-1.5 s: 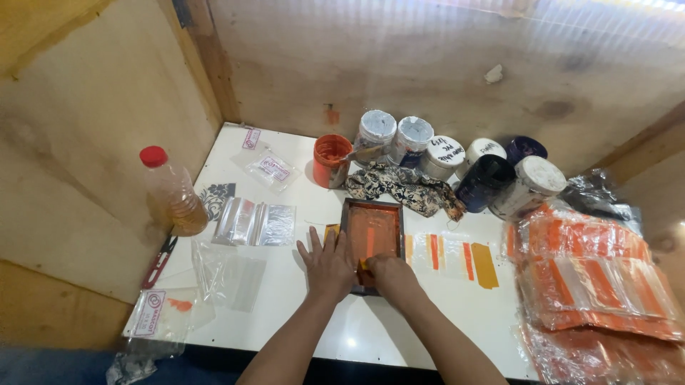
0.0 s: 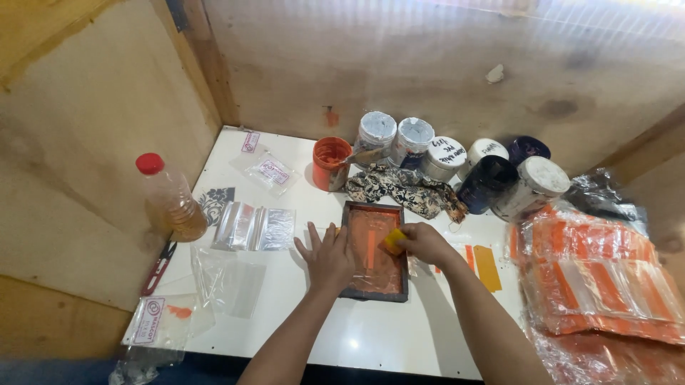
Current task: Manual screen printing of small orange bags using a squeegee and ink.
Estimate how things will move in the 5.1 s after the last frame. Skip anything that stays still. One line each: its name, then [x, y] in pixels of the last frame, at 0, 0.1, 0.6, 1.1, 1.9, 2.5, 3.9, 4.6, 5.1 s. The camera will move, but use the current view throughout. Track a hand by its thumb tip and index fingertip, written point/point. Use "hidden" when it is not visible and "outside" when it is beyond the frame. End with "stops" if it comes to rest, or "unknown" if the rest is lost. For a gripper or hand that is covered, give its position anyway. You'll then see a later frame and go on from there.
small yellow squeegee: [394, 241] [390, 229] [373, 224] [376, 224] [365, 276] [378, 252] [369, 280] [381, 287] [381, 287]
left hand: [344, 245]/[343, 229] [347, 238]/[345, 222] [346, 241]/[343, 223] [346, 241]/[344, 222] [350, 242]/[343, 220] [346, 241]/[343, 222] [345, 240]/[344, 220] [353, 247]/[341, 257] [339, 258]/[339, 257]
right hand: [397, 242]/[395, 236] [391, 236]/[391, 227] [381, 231]/[382, 230] [379, 230]/[377, 222] [368, 285]/[370, 286] [381, 263]/[378, 256] [379, 285]/[376, 287] [422, 280]/[425, 265] [418, 283]/[417, 272]

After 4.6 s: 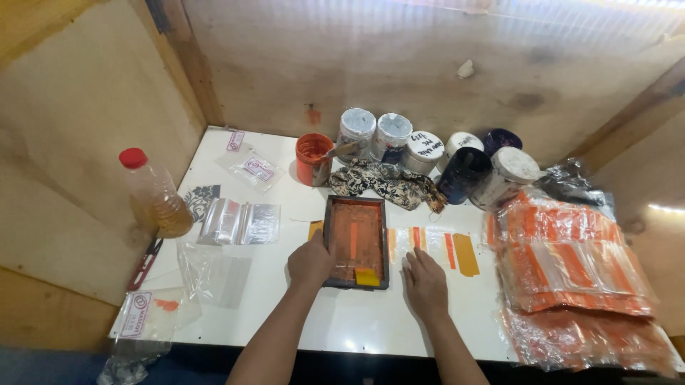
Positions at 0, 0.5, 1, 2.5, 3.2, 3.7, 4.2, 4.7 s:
dark-framed printing screen with orange ink: [355, 242] [355, 242] [356, 241] [355, 238] [290, 240] [299, 243] [302, 244] [289, 233]
small yellow squeegee: [367, 277] [367, 277] [367, 277] [361, 272] [298, 275] [306, 280] [310, 279] [292, 268]
left hand: [336, 237]/[326, 248] [324, 249]/[325, 248] [324, 255]/[323, 239] [327, 255]/[325, 247] [254, 253]/[251, 241] [264, 260]/[258, 238] [270, 261]/[266, 243] [278, 222]/[264, 216]
right hand: [405, 268]/[408, 253] [401, 271]/[400, 261] stops

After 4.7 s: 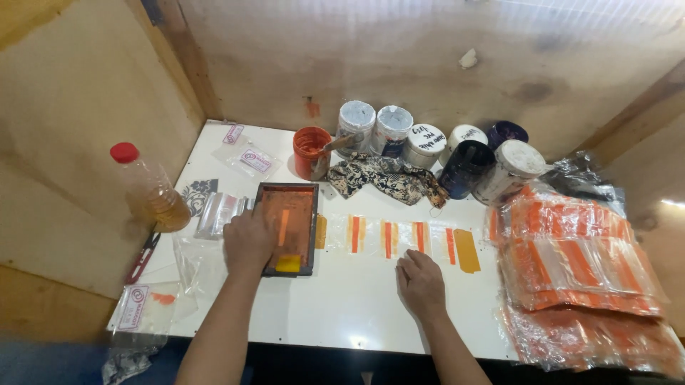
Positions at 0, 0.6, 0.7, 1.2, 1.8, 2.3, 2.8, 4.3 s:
black-and-white patterned rag: [389, 176] [389, 176] [394, 178] [390, 182] [370, 288] [385, 304] [398, 305] [409, 303]
left hand: [274, 217]/[260, 211] [379, 189]/[368, 167] [384, 186]/[370, 161] [369, 173]/[365, 165] [377, 258]/[387, 264] [387, 295]/[400, 268] [387, 294]/[403, 285] [405, 280]/[410, 283]
right hand: [398, 265]/[400, 262] [399, 269]/[400, 264] [398, 268]/[400, 263] [400, 267]/[400, 263] [402, 266]/[403, 260] [418, 283]/[406, 278] [438, 277]/[430, 272] [430, 275]/[413, 267]

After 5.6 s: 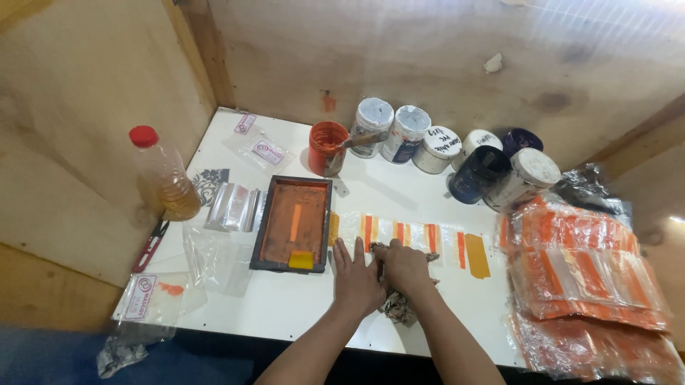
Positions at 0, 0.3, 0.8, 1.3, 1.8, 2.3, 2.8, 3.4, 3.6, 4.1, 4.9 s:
black-and-white patterned rag: [398, 294] [397, 295] [400, 280] [401, 276] [399, 294] [399, 295] [398, 293] [399, 283] [399, 280] [396, 273] [432, 309]
left hand: [387, 281]/[379, 256] [386, 280]/[380, 254] [385, 281]/[381, 257] [388, 276]/[378, 243] [379, 288]/[367, 236] [380, 288]/[366, 236] [379, 288]/[367, 236] [384, 283]/[380, 252] [387, 280]/[380, 250] [385, 278]/[380, 252] [414, 293]/[411, 255]
right hand: [388, 271]/[371, 254] [388, 268]/[371, 243] [386, 244]/[374, 225] [401, 234]/[389, 209] [388, 274]/[373, 259] [390, 275]/[378, 251] [384, 275]/[373, 252] [385, 251]/[371, 235] [390, 247]/[375, 229] [390, 232]/[382, 208] [426, 258]/[420, 247]

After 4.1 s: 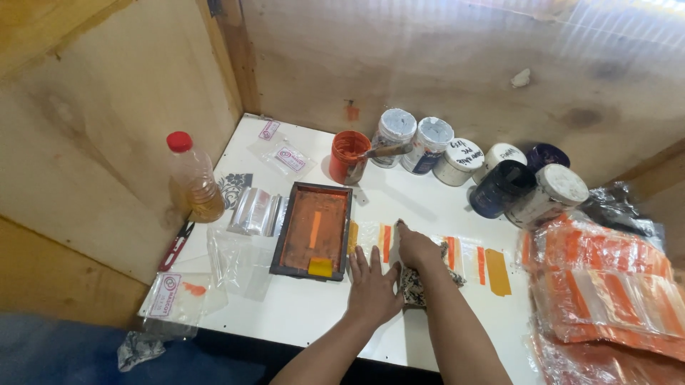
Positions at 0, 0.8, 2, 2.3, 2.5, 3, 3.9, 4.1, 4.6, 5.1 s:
black-and-white patterned rag: [413, 287] [450, 325] [442, 306] [445, 312] [452, 319] [447, 326] [456, 325] [456, 322] [456, 322] [450, 326]
strip of clear bags with orange stripes: [427, 240] [427, 240] [427, 240] [422, 249] [419, 250] [419, 250] [419, 250] [416, 251] [420, 251] [425, 253]
left hand: [402, 291]/[398, 265] [432, 308]/[429, 269] [435, 310]/[432, 270] [433, 313]/[431, 272] [441, 313]/[432, 275] [433, 312]/[425, 262] [443, 311]/[435, 275] [440, 312]/[434, 274] [431, 311]/[434, 274] [437, 312]/[435, 274]
right hand: [408, 245]/[401, 220] [445, 273]/[438, 261] [442, 263]/[426, 237] [445, 267]/[434, 250] [455, 269]/[448, 258] [434, 278]/[427, 268] [468, 275]/[468, 287] [482, 283]/[462, 256] [485, 291]/[477, 295] [449, 286]/[448, 290]

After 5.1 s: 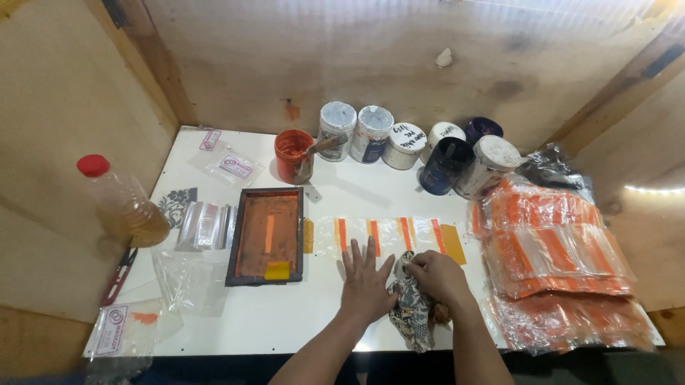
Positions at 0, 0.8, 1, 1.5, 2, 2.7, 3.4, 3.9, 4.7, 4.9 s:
small yellow squeegee: [277, 271] [277, 271] [277, 271] [277, 271] [277, 271] [277, 271] [266, 266] stops
black-and-white patterned rag: [413, 303] [373, 305] [369, 312] [371, 309] [366, 319] [323, 331] [330, 326] stops
left hand: [400, 292]/[394, 255] [345, 269]/[339, 275] [362, 275]/[340, 250] [353, 284]/[351, 287] [358, 277]/[355, 298] [311, 268]/[312, 270] [328, 264]/[327, 264] [328, 268]/[325, 266] [327, 254]/[324, 260] [326, 254]/[322, 259]
right hand: [408, 265]/[409, 268] [388, 278]/[383, 281] [376, 283]/[377, 290] [386, 264]/[381, 268] [365, 285]/[358, 283] [314, 312]/[303, 288] [325, 279]/[338, 261] stops

